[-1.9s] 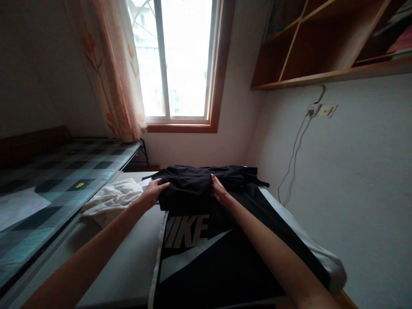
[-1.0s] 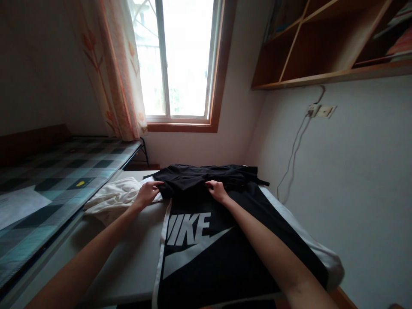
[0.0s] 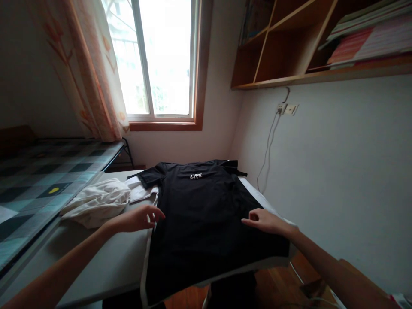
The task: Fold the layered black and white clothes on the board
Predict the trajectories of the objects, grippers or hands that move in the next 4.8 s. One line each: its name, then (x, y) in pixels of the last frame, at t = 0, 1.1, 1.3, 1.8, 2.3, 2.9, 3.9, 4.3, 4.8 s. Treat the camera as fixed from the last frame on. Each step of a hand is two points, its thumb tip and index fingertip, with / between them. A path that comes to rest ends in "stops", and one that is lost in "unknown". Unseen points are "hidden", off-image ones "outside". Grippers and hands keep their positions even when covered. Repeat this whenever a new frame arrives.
black T-shirt with small white lettering: (203, 215) (207, 219) (207, 217) (206, 215) (204, 212) (202, 208) (197, 205) stops
left hand: (155, 226)/(164, 221) (154, 185)/(151, 183) (152, 182)/(147, 184) (147, 188)/(149, 184) (147, 187)/(150, 184) (149, 188)/(151, 188) stops
right hand: (242, 221)/(254, 226) (273, 230)/(274, 226) (273, 234)/(277, 229) (232, 182)/(235, 183) unknown

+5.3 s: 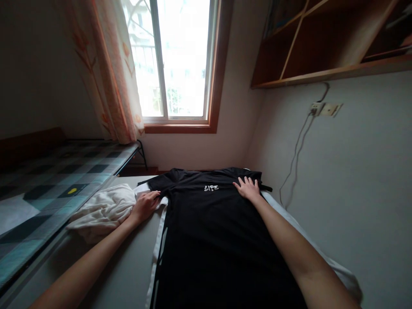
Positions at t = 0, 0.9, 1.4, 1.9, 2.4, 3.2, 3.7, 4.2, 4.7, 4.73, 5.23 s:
black T-shirt with small white lettering: (218, 230) (217, 238) (220, 270) stops
cream-white T-shirt: (104, 211) (104, 211) (104, 209) (157, 206) (212, 202) (219, 211) (219, 223) (224, 216) (233, 215) (233, 216) (233, 225)
left hand: (159, 199)/(162, 196) (159, 199)/(161, 194) (140, 207)/(135, 192) unknown
right hand: (234, 183)/(239, 178) (226, 189)/(229, 184) (228, 191)/(230, 185) (229, 193)/(230, 187) (227, 184)/(224, 184) (238, 173)/(242, 178) (218, 211)/(218, 213) (234, 224)/(230, 212) (262, 185)/(259, 185) (264, 186)/(261, 184) (230, 198)/(223, 194)

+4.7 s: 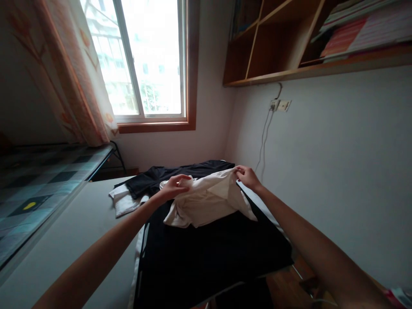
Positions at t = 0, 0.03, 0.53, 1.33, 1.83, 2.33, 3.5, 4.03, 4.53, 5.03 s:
cream-white T-shirt: (207, 199) (208, 199) (205, 205) (195, 198) (193, 194) (190, 201) (194, 171) (203, 236) (200, 231) (193, 212)
left hand: (187, 188)/(188, 178) (187, 188)/(189, 180) (210, 194)/(210, 189) (172, 197)/(174, 192) (146, 177)/(149, 176) (147, 191)/(148, 189) unknown
right hand: (233, 172)/(231, 172) (235, 172)/(232, 171) (204, 185)/(199, 183) (207, 164)/(208, 167) (221, 184)/(223, 182) (219, 201)/(220, 198) (248, 124)/(239, 132) (222, 183)/(223, 184) (215, 183)/(217, 184) (227, 147)/(231, 148)

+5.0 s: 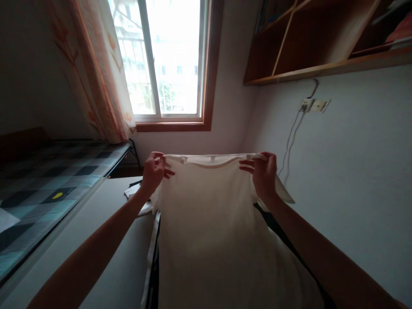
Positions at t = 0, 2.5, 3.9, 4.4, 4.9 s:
cream-white T-shirt: (212, 230) (216, 222) (222, 235) (221, 235) (223, 240)
left hand: (167, 156)/(164, 157) (147, 174)/(142, 173) (164, 269)/(182, 255) (180, 287)/(183, 285) (171, 268)/(174, 260)

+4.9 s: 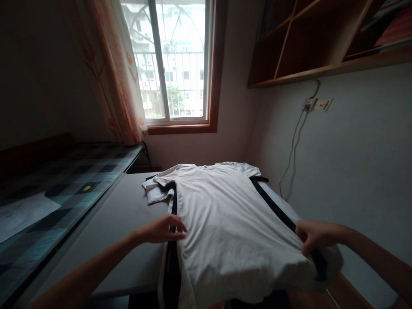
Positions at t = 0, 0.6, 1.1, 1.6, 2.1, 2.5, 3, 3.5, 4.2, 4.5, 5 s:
black T-shirt with small white lettering: (268, 202) (268, 202) (260, 189) (244, 181) (224, 177) (216, 171) stops
cream-white T-shirt: (227, 221) (223, 223) (223, 222) (210, 221) (193, 223) stops
black Nike shirt: (171, 260) (171, 260) (167, 263) (154, 260) (131, 258) (130, 255) (130, 251) stops
bluish-white T-shirt: (280, 202) (280, 202) (268, 189) (261, 185) (251, 178) stops
left hand: (185, 236)/(187, 233) (167, 193)/(178, 183) (172, 188)/(175, 184) (160, 186)/(163, 184) (146, 188)/(154, 182) (169, 195)/(171, 188) (154, 191)/(155, 188) (149, 193)/(151, 188) (175, 203)/(176, 193) (175, 203)/(176, 193) unknown

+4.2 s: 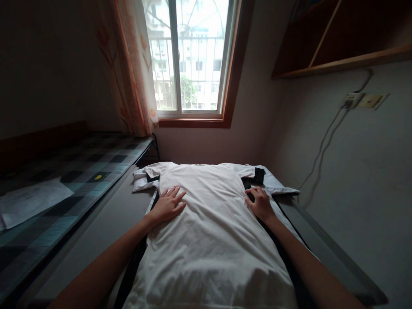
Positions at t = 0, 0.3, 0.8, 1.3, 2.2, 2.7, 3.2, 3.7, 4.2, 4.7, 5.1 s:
right hand: (246, 196)/(244, 193) (220, 190)/(221, 181) (233, 186)/(234, 179) (249, 180)/(246, 179) (269, 179)/(271, 181) (273, 185)/(268, 183) (276, 185)/(272, 180) (269, 183)/(264, 179) (239, 191)/(235, 191) stops

